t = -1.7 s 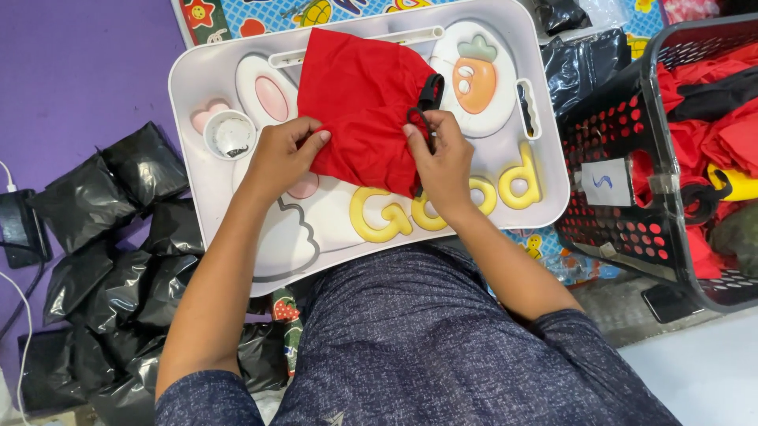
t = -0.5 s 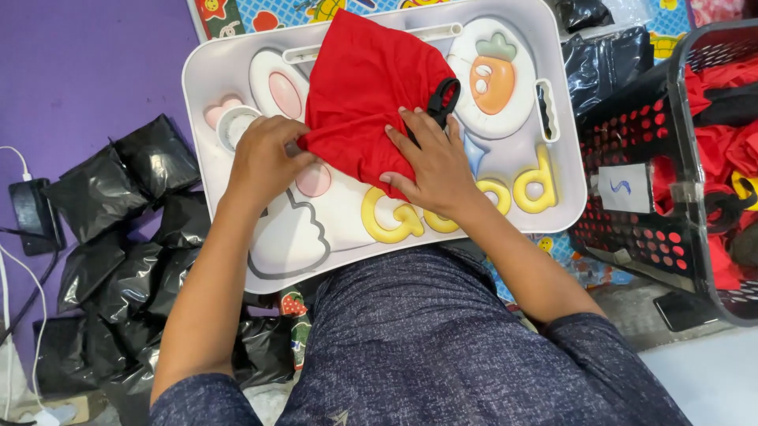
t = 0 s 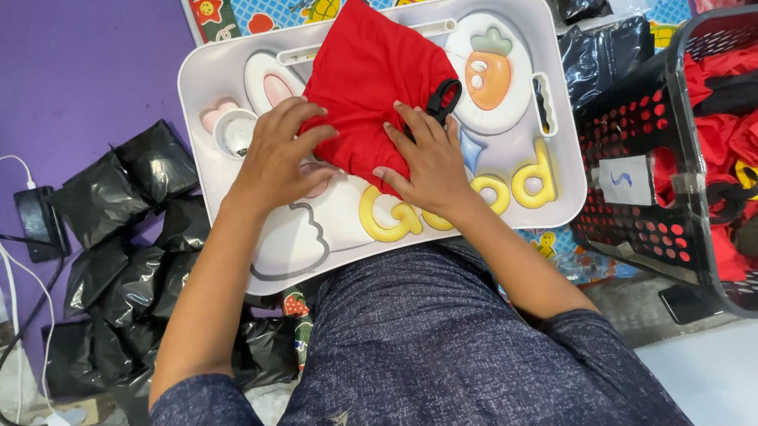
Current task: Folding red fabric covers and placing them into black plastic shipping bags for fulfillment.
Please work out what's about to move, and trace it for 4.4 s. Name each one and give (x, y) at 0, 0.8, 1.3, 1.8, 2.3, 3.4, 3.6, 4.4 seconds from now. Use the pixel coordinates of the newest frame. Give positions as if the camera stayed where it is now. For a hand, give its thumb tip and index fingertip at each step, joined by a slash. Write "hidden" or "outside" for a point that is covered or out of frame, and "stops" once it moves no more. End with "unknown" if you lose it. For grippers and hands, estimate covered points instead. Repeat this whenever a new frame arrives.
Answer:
red fabric cover with black trim: (374, 95) (377, 97) (372, 118) (364, 107) (361, 114) (350, 118) stops
left hand: (330, 160)/(328, 133) (321, 152)/(317, 153) (311, 149)/(315, 140) (307, 161)/(314, 134) (317, 167)/(316, 132) (301, 85)/(290, 99) (306, 87)/(275, 87) (372, 193)/(371, 162)
right hand: (375, 172)/(386, 129) (390, 179)/(402, 144) (399, 191)/(406, 152) (399, 177)/(413, 129) (413, 126)/(420, 115) (408, 99)/(428, 78) (397, 115)/(390, 108) (393, 170)/(385, 148)

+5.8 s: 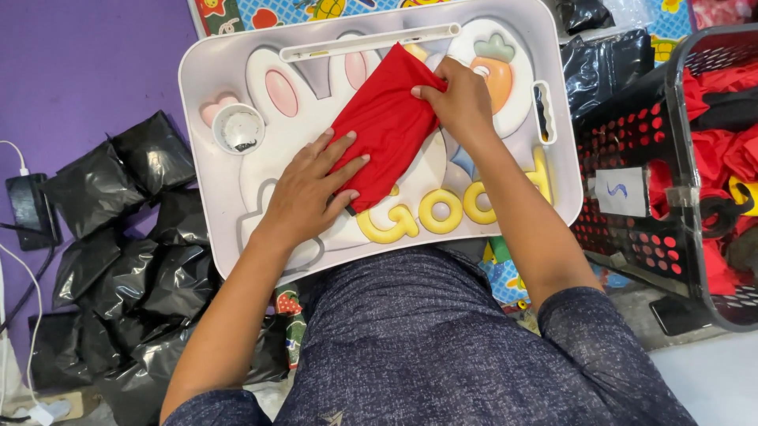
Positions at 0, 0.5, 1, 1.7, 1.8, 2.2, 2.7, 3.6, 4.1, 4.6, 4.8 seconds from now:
red fabric cover with black trim: (381, 128) (389, 124) (394, 119) (396, 109) (398, 107) (390, 119) (387, 117) (393, 117) (395, 122) (383, 112) (389, 115)
left hand: (355, 192)/(364, 155) (366, 220)/(360, 148) (349, 176)/(354, 137) (359, 90)/(358, 89) (358, 94)/(356, 93) (359, 105)/(375, 81) (397, 134)/(387, 83) (367, 151)/(380, 105) (365, 102)/(353, 84) (399, 123)/(389, 80) (406, 139)/(390, 90)
right hand: (420, 89)/(437, 87) (375, 226)/(362, 166) (372, 197)/(372, 147) (405, 101)/(419, 98) (408, 101)/(431, 84) (400, 118)/(387, 95) (399, 124)/(390, 84) (418, 135)/(401, 99) (422, 103)/(429, 59) (378, 146)/(377, 106) (388, 152)/(392, 99)

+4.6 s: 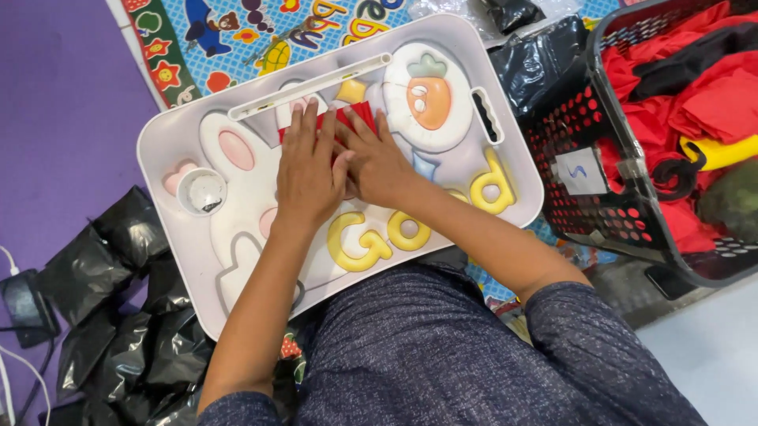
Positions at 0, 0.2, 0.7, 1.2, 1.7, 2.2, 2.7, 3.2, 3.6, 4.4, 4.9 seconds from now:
red fabric cover with black trim: (332, 140) (339, 142) (341, 140) (350, 138) (348, 148) (351, 154) (354, 158) (352, 171) (343, 193) (340, 187) (371, 196)
clear plastic bag: hidden hidden hidden outside outside outside outside (326, 107) (311, 154) (275, 164) (245, 169)
small black plastic package: (512, 12) (512, 12) (512, 12) (512, 12) (512, 12) outside (462, 5) (462, 5) (462, 5) (462, 5) hidden
left hand: (345, 148)/(329, 111) (358, 161)/(335, 119) (361, 153)/(363, 124) (366, 156)/(365, 119) (365, 167)/(363, 133) (367, 172)/(365, 136) (369, 171)/(352, 146) (357, 188)/(354, 158) (292, 216)/(301, 212) (245, 207)/(231, 184) (239, 229)/(227, 201)
right hand: (336, 172)/(327, 135) (346, 175)/(339, 126) (371, 174)/(369, 116) (500, 0)/outside (477, 33)/(478, 36) outside outside (354, 141)/(346, 139) (341, 181)/(326, 176) (343, 189)/(323, 136) (366, 192)/(367, 155)

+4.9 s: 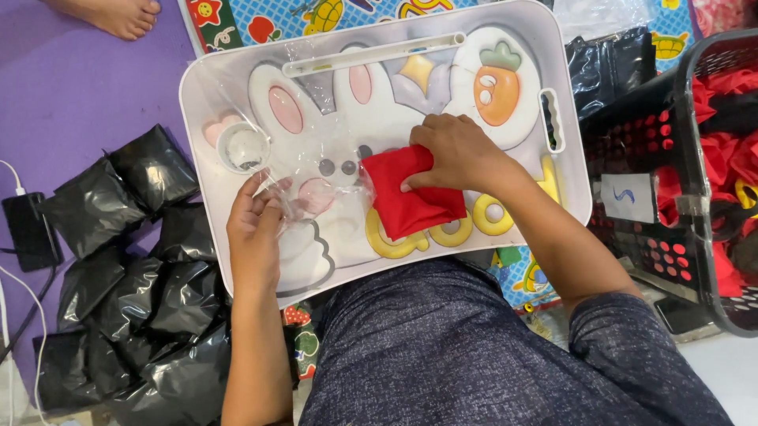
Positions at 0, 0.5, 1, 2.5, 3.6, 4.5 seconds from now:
red fabric cover with black trim: (412, 191) (436, 202) (487, 203) (513, 139) (406, 193) (488, 163)
clear plastic bag: (284, 142) (294, 153) (304, 145) (307, 134) (333, 128) (336, 130)
left hand: (273, 205)/(264, 174) (365, 213)/(339, 164) (461, 221)/(451, 163) (337, 198)/(332, 170) (361, 178)/(361, 177) (379, 169)/(377, 161)
right hand: (408, 185)/(414, 147) (439, 199)/(454, 168) (488, 201)/(510, 170) (525, 151)/(545, 132) (408, 195)/(425, 165) (498, 165)/(515, 143)

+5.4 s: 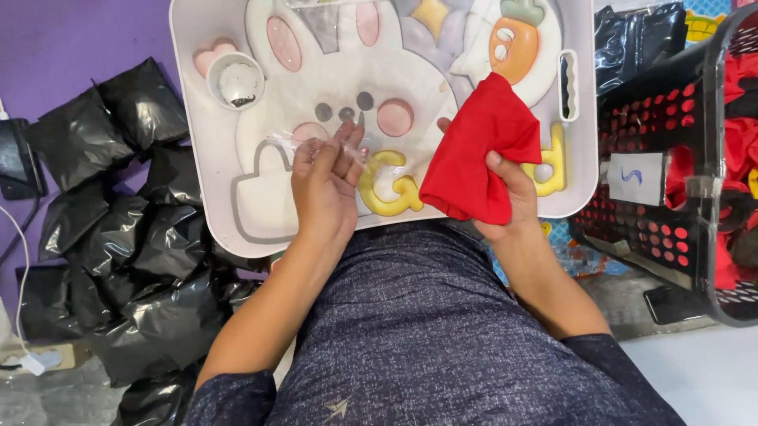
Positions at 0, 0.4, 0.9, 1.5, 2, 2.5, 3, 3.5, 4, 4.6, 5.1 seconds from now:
red fabric cover with black trim: (482, 151) (450, 129) (509, 118) (485, 123) (515, 118) (514, 141) (482, 156) (454, 167) (455, 157) (444, 175) (457, 156)
clear plastic bag: (338, 101) (341, 111) (347, 107) (351, 102) (352, 92) (368, 100) (368, 94) (387, 88) (388, 83) (383, 90) (383, 95)
left hand: (332, 139)/(321, 145) (350, 159)/(345, 165) (352, 165)/(356, 166) (369, 176)/(388, 177) (376, 168)/(381, 138) (375, 163)/(380, 155) (391, 157)/(390, 143) (413, 117)/(418, 112) (429, 108)/(431, 102) (429, 107)/(431, 95) (423, 148)/(432, 133)
right hand: (488, 158)/(480, 122) (465, 132)/(471, 109) (520, 123)/(533, 103) (499, 123)/(513, 107) (530, 124)/(547, 109) (528, 146)/(550, 123) (481, 161)/(517, 137) (452, 174)/(480, 155) (449, 164)/(464, 142) (444, 181)/(450, 155) (448, 153)/(457, 149)

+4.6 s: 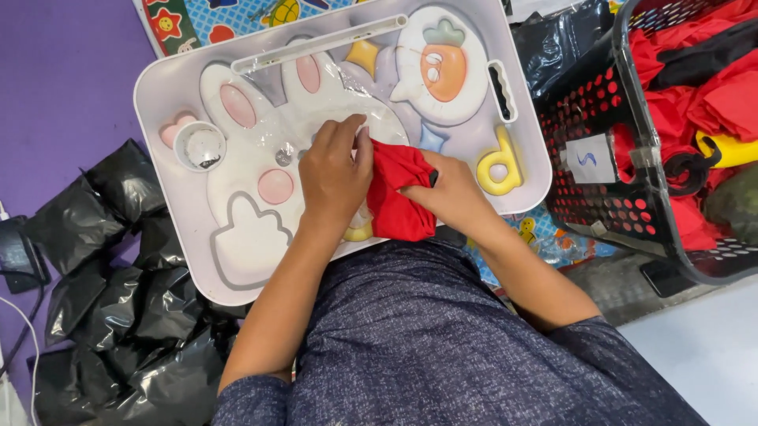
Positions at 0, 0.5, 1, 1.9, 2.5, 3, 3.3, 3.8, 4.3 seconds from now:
red fabric cover with black trim: (399, 189) (404, 170) (370, 154) (364, 126) (366, 124) (358, 121) (379, 136) (356, 177) (330, 186)
clear plastic bag: (320, 124) (320, 129) (320, 130) (372, 137) (373, 133) (371, 132) (393, 150) (379, 181) (363, 189)
left hand: (365, 132)/(365, 121) (368, 169)/(373, 154) (389, 192)/(395, 175) (409, 202)/(345, 146) (361, 168)/(324, 131) (397, 192)/(350, 142) (298, 228)/(273, 138) (347, 204)/(344, 158) (326, 191)/(319, 166)
right hand: (399, 194)/(402, 170) (394, 169)/(404, 164) (389, 174)/(389, 156) (393, 152)/(396, 141) (396, 142)/(402, 133) (370, 151)/(389, 119) (397, 167)/(411, 137) (377, 191)/(388, 157) (404, 208)/(380, 187)

